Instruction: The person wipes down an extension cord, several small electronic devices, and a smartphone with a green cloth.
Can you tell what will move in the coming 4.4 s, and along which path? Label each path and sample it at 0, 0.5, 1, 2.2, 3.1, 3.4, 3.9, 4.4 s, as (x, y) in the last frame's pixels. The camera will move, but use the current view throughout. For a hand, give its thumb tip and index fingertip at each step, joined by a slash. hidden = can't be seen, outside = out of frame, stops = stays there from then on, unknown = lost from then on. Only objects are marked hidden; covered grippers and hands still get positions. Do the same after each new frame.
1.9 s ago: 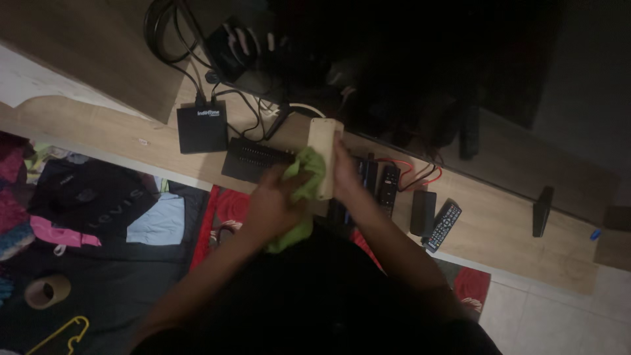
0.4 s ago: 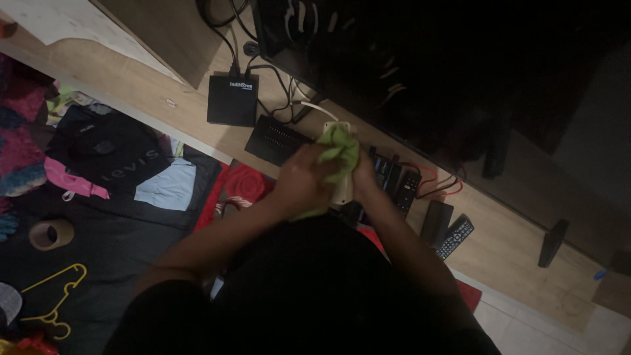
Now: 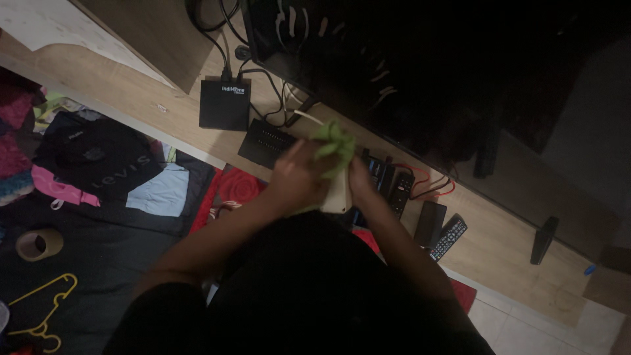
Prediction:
cream three-socket power strip: (336, 176) (334, 177) (340, 171) (350, 165) (341, 173) (336, 155) (336, 169) (337, 175)
green cloth: (333, 153) (316, 141) (324, 149) (312, 176) (339, 152) (350, 178) (338, 168) (322, 147)
left hand: (325, 178)/(338, 157) (312, 150)/(317, 130) (325, 159)/(328, 138) (310, 186)/(310, 164) (329, 181)/(340, 159) (334, 204)/(354, 189) (324, 194)/(339, 177) (320, 170)/(327, 150)
right hand: (350, 148)/(330, 153) (349, 154)/(329, 160) (359, 148)/(336, 152) (359, 140)/(336, 144) (355, 136)/(340, 141) (351, 133)/(330, 145) (354, 140)/(337, 144) (353, 147)/(344, 142)

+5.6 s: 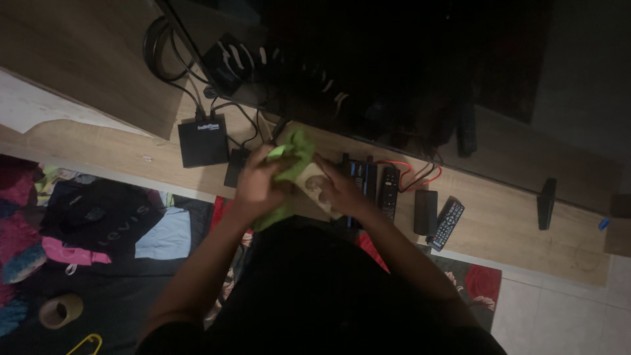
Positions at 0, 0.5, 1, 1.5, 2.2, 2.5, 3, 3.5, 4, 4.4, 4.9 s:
cream three-socket power strip: (315, 184) (315, 172) (311, 183) (313, 181) (311, 181) (303, 179) (269, 178) (288, 179) (310, 176) (304, 184) (291, 170)
green cloth: (287, 168) (280, 166) (283, 181) (282, 171) (273, 172) (265, 171) (233, 177) (269, 159) (250, 176) (282, 225) (292, 203)
left hand: (288, 185)/(296, 161) (273, 169)/(278, 143) (283, 182)/(286, 157) (285, 179)/(284, 156) (274, 178)/(275, 153) (259, 177)/(261, 151) (231, 189)/(226, 159) (260, 190)/(269, 164) (242, 184)/(245, 160) (296, 184)/(302, 176) (277, 163)/(292, 147)
right hand: (316, 177)/(315, 153) (322, 179)/(324, 153) (316, 181)/(314, 165) (320, 182)/(317, 164) (318, 180)/(315, 160) (311, 179)/(307, 156) (277, 177)/(270, 154) (290, 174)/(284, 154) (315, 153)/(308, 147) (320, 153)/(308, 143) (339, 191)/(332, 179)

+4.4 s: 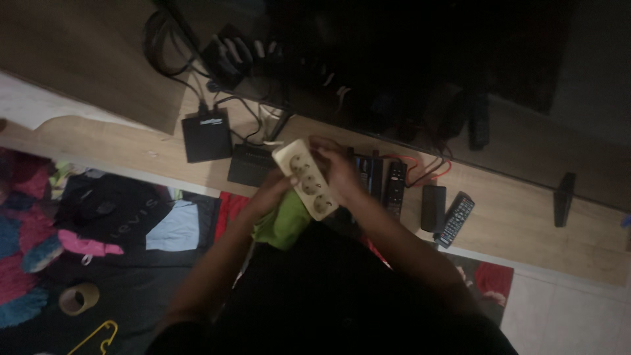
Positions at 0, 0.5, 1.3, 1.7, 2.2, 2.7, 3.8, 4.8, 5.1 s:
cream three-socket power strip: (306, 179) (292, 165) (282, 172) (281, 172) (284, 176) (278, 176) (280, 185) (281, 161) (279, 161)
green cloth: (283, 221) (295, 198) (281, 148) (305, 194) (308, 194) (304, 198) (306, 196) (295, 164) (304, 202)
left hand: (298, 180)/(304, 171) (278, 158)/(294, 142) (261, 140)/(291, 147) (269, 145)/(290, 145) (291, 156)/(297, 144) (279, 152)/(291, 146) (271, 152)/(297, 158) (257, 131)/(292, 136) (251, 129)/(286, 131)
right hand: (321, 148)/(310, 138) (342, 186)/(335, 174) (288, 167)/(281, 146) (294, 162)/(288, 148) (298, 173)/(297, 158) (301, 177)/(289, 155) (298, 175)/(290, 170) (292, 193)/(284, 173) (295, 191)/(279, 171)

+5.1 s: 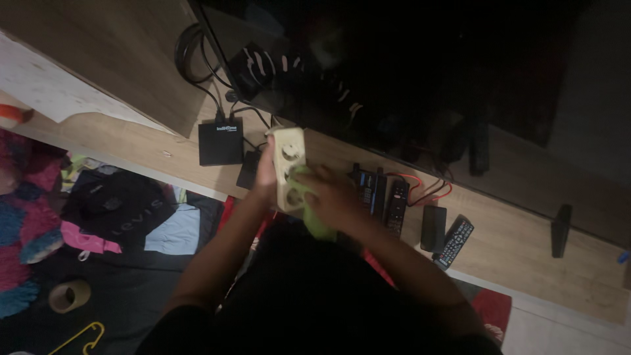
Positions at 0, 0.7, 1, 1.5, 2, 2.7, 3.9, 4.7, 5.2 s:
cream three-socket power strip: (290, 169) (268, 158) (271, 158) (275, 161) (280, 159) (288, 149) (295, 157) (294, 154) (301, 152)
green cloth: (313, 207) (280, 166) (280, 171) (302, 212) (303, 210) (316, 182) (316, 213) (310, 211) (320, 209)
left hand: (267, 136)/(298, 141) (239, 128)/(277, 130) (243, 130)/(277, 133) (250, 131)/(280, 133) (255, 131)/(284, 130) (264, 135)/(293, 120) (285, 139)/(301, 139) (278, 140)/(296, 133) (289, 129)/(308, 130)
right hand: (305, 197)/(291, 176) (285, 186)/(273, 169) (290, 186)/(283, 169) (291, 191)/(282, 172) (296, 185)/(286, 166) (325, 197)/(314, 181) (316, 205)/(309, 189) (314, 192)/(304, 184) (323, 200)/(307, 177)

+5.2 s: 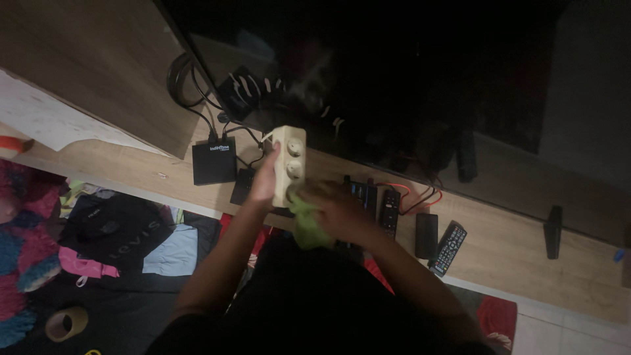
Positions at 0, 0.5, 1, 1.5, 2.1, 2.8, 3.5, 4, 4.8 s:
cream three-socket power strip: (289, 167) (284, 169) (284, 168) (299, 176) (296, 175) (274, 225) (274, 225) (247, 227) (260, 242)
green cloth: (309, 221) (296, 214) (298, 225) (311, 223) (297, 208) (314, 183) (290, 188) (272, 189) (265, 186)
left hand: (276, 145)/(295, 146) (273, 147)/(284, 148) (266, 153)/(291, 153) (279, 156)/(308, 160) (277, 169)/(293, 175) (274, 215)/(270, 199) (291, 235)/(283, 197) (262, 231)/(252, 195) (257, 206)/(275, 206)
right hand: (311, 212)/(294, 190) (302, 217)/(291, 196) (304, 215)/(296, 200) (317, 220)/(298, 200) (295, 208)/(293, 196) (330, 162)/(328, 156) (283, 182)/(288, 164) (270, 162)/(261, 165) (266, 172)/(266, 156)

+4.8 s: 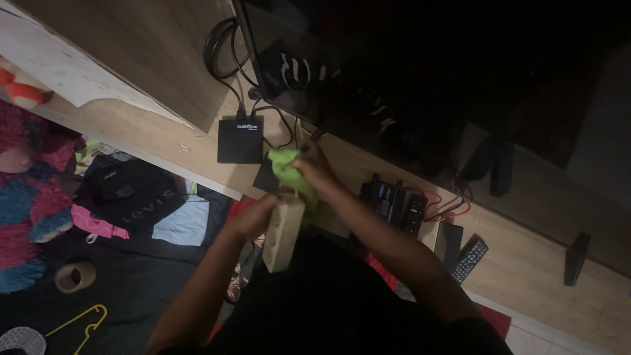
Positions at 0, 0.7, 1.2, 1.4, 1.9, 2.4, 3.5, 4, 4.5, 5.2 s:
cream three-socket power strip: (283, 235) (275, 237) (320, 217) (347, 215) (355, 207) (361, 204) (361, 183) stops
green cloth: (292, 176) (306, 173) (362, 221) (402, 249) (415, 259) (408, 254) (458, 291) (393, 277) (402, 264) (387, 249)
left hand: (285, 198)/(300, 198) (288, 201)/(303, 205) (321, 182)/(328, 186) (363, 194)/(343, 171) (365, 185)/(354, 169) (366, 235)/(371, 204) (376, 250)/(389, 202) (380, 240)/(391, 190) (372, 226)/(391, 171) (370, 246)/(384, 188)
right hand: (296, 162)/(296, 145) (319, 136)/(308, 138) (397, 208)/(381, 205) (439, 236)/(423, 222) (447, 246)/(432, 237) (430, 247)/(425, 233) (494, 283)/(499, 275) (424, 285)/(423, 274) (409, 271)/(429, 257) (384, 244)/(396, 224)

